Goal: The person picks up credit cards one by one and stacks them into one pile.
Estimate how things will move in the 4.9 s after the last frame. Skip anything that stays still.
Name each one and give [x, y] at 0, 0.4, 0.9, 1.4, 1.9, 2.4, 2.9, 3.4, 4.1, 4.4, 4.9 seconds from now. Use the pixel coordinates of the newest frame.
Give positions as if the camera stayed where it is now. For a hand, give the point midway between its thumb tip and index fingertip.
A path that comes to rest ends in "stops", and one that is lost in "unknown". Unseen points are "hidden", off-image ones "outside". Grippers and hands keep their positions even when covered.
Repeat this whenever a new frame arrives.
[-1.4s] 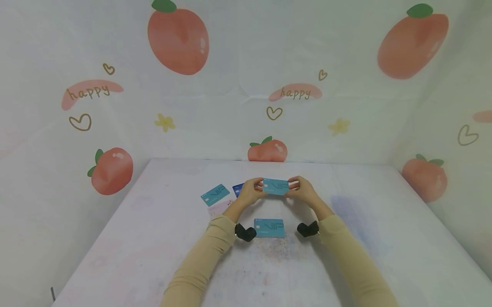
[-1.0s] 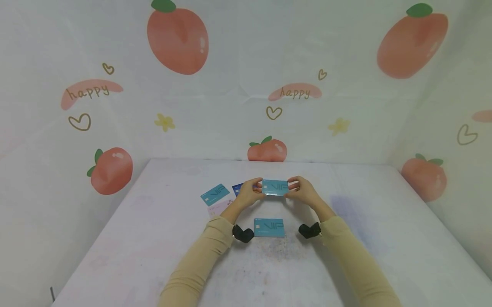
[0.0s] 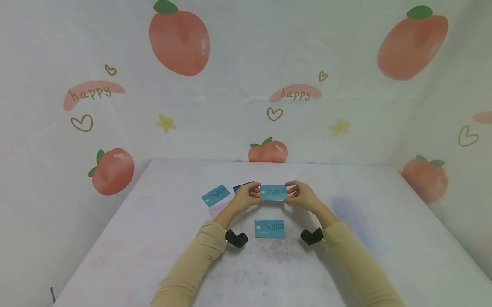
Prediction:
teal VIP card: [273, 193] [272, 193] [271, 195] [270, 197] [269, 200] [268, 203] [268, 205] [268, 207] [268, 210] [268, 213] [268, 215]
left hand: [260, 194] [259, 195] [258, 196] [257, 198] [256, 202] [254, 204] [254, 207] [253, 210] [254, 213] [254, 215] [254, 217]
right hand: [283, 194] [283, 195] [282, 196] [280, 198] [280, 201] [279, 204] [279, 207] [278, 209] [278, 213] [279, 215] [279, 218]

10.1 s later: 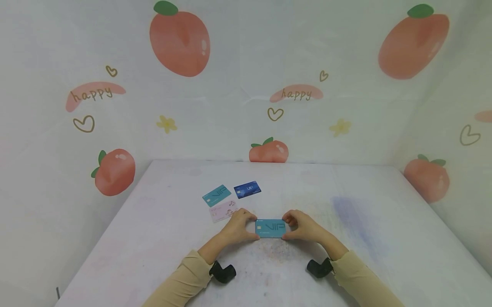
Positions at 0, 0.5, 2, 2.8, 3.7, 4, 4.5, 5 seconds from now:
left hand: [256, 231] [257, 230] [256, 231] [255, 228] [247, 220] [242, 218] [231, 215] [215, 215]

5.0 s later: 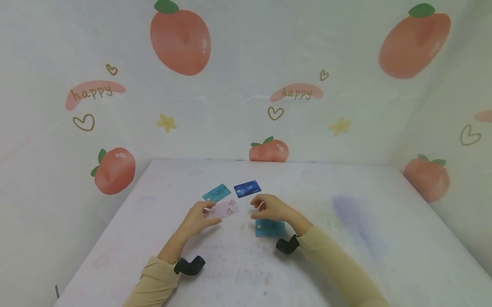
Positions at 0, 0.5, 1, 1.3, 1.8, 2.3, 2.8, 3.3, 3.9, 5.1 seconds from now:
right hand: [248, 213] [237, 210] [233, 208] [231, 207] [230, 208] [231, 209] [231, 209] [232, 208] [235, 206] [241, 205]

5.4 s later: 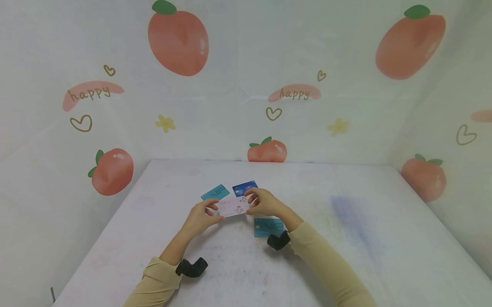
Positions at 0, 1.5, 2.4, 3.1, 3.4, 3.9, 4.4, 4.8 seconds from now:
pink patterned card: [234, 206] [241, 208] [246, 211] [251, 210] [253, 211] [255, 212] [258, 213] [260, 215]
left hand: [218, 211] [226, 214] [231, 215] [236, 215] [238, 215] [241, 216] [243, 217] [245, 218]
right hand: [242, 206] [251, 208] [255, 210] [260, 211] [263, 211] [266, 212] [268, 213] [270, 215]

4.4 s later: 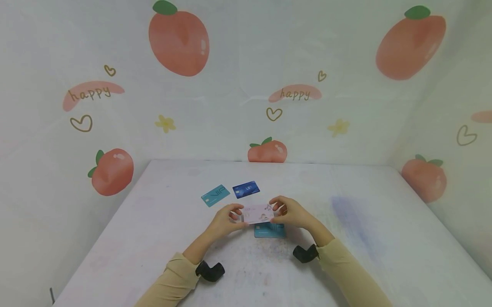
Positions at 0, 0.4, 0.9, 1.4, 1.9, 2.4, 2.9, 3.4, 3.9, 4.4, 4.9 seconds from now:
pink patterned card: [258, 213] [261, 215] [262, 216] [265, 218] [266, 219] [268, 221] [269, 222] stops
left hand: [244, 218] [245, 218] [247, 220] [249, 221] [252, 223] [253, 224] [254, 224] [255, 224] [256, 225] stops
right hand: [268, 214] [270, 215] [272, 217] [274, 219] [276, 221] [278, 222] [279, 223] [279, 223] [280, 224] [280, 227] [279, 228]

